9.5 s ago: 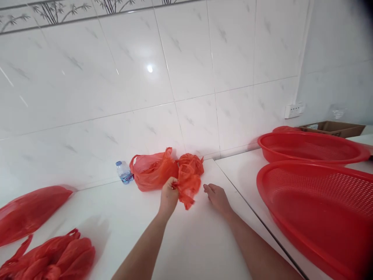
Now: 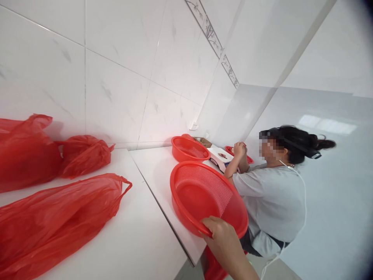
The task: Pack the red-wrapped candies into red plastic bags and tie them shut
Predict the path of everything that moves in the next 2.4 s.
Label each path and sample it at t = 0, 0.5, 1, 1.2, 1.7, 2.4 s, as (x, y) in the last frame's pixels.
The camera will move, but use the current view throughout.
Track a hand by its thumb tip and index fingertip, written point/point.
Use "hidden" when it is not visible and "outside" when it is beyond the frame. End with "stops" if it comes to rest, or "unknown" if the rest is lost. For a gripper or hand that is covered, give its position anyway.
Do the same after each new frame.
empty red plastic bag: hidden hidden hidden (47, 227) (31, 229) (90, 200)
right hand: (212, 233)/(205, 236) (207, 224)/(208, 227) (198, 222)/(198, 211) (194, 219)/(194, 206) (52, 259)/(50, 230) (59, 238)/(67, 216)

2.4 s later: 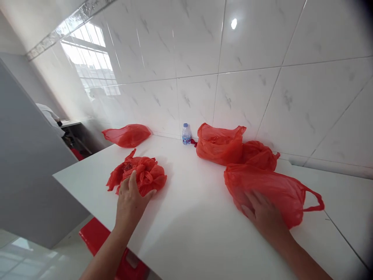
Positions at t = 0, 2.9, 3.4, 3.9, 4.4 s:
empty red plastic bag: (268, 193) (365, 184) stops
red plastic bag with candies: (147, 176) (244, 210) (244, 192) (251, 200) (264, 195)
left hand: (151, 188)/(135, 171) (240, 201)/(235, 202) (229, 186)/(222, 170) (235, 187)/(236, 189) (244, 187)/(247, 176)
right hand: (244, 204)/(246, 193) (256, 211)/(260, 212) (282, 202)/(286, 193) (282, 203)/(274, 199) (311, 199)/(315, 187)

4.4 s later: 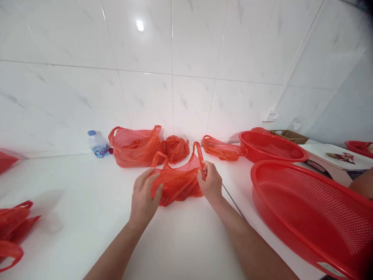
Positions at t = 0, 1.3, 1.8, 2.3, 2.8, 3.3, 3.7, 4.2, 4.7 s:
red plastic bag with candies: (178, 182) (178, 195) (176, 201) (178, 190) (179, 197) (177, 192) (179, 197) stops
red-wrapped candies: hidden (184, 192) (178, 194) (175, 186) (178, 190) stops
left hand: (160, 184)/(160, 174) (165, 197)/(166, 188) (159, 209)/(159, 206) (158, 194)/(158, 194) (164, 198)/(164, 191) (177, 201)/(181, 178) (171, 199)/(170, 177) (175, 196)/(175, 178) (176, 200)/(173, 175)
right hand: (201, 171)/(202, 162) (186, 202)/(186, 177) (182, 202)/(182, 192) (188, 189)/(181, 182) (185, 200)/(184, 189) (191, 176)/(190, 170) (204, 173)/(202, 174) (193, 178)/(190, 176) (189, 189)/(183, 184)

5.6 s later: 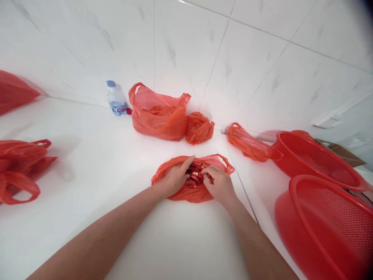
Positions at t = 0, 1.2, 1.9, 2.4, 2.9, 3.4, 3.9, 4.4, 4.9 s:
red plastic bag with candies: (191, 180) (192, 177) (193, 178) (194, 178) (194, 175) (198, 176) stops
red-wrapped candies: (195, 175) (198, 171) (197, 177) (198, 177) (200, 179) (202, 177) (200, 180) (199, 178) (201, 181)
left hand: (188, 173)/(194, 157) (187, 169)/(190, 161) (190, 172)/(197, 167) (190, 174)/(198, 169) (192, 176)/(200, 170) (200, 178)/(201, 178) (198, 176)/(197, 182) (195, 175)/(197, 178) (194, 173)/(195, 178)
right hand: (207, 175)/(201, 174) (207, 171)/(205, 178) (210, 169)/(204, 164) (214, 172)/(202, 168) (200, 181)/(200, 173) (201, 181)/(200, 177) (199, 181)/(204, 182) (209, 175)/(215, 186) (204, 177)/(206, 182)

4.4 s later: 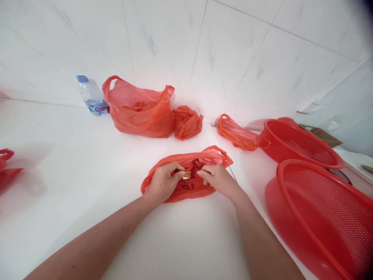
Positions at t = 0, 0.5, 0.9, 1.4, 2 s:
left hand: (183, 172)/(186, 175) (182, 170)/(183, 175) (181, 168)/(182, 168) (187, 184)/(192, 187) (178, 167)/(181, 165)
right hand: (199, 170)/(205, 180) (194, 173)/(195, 178) (198, 169)/(198, 175) (204, 167)/(202, 169) (196, 186)/(200, 188)

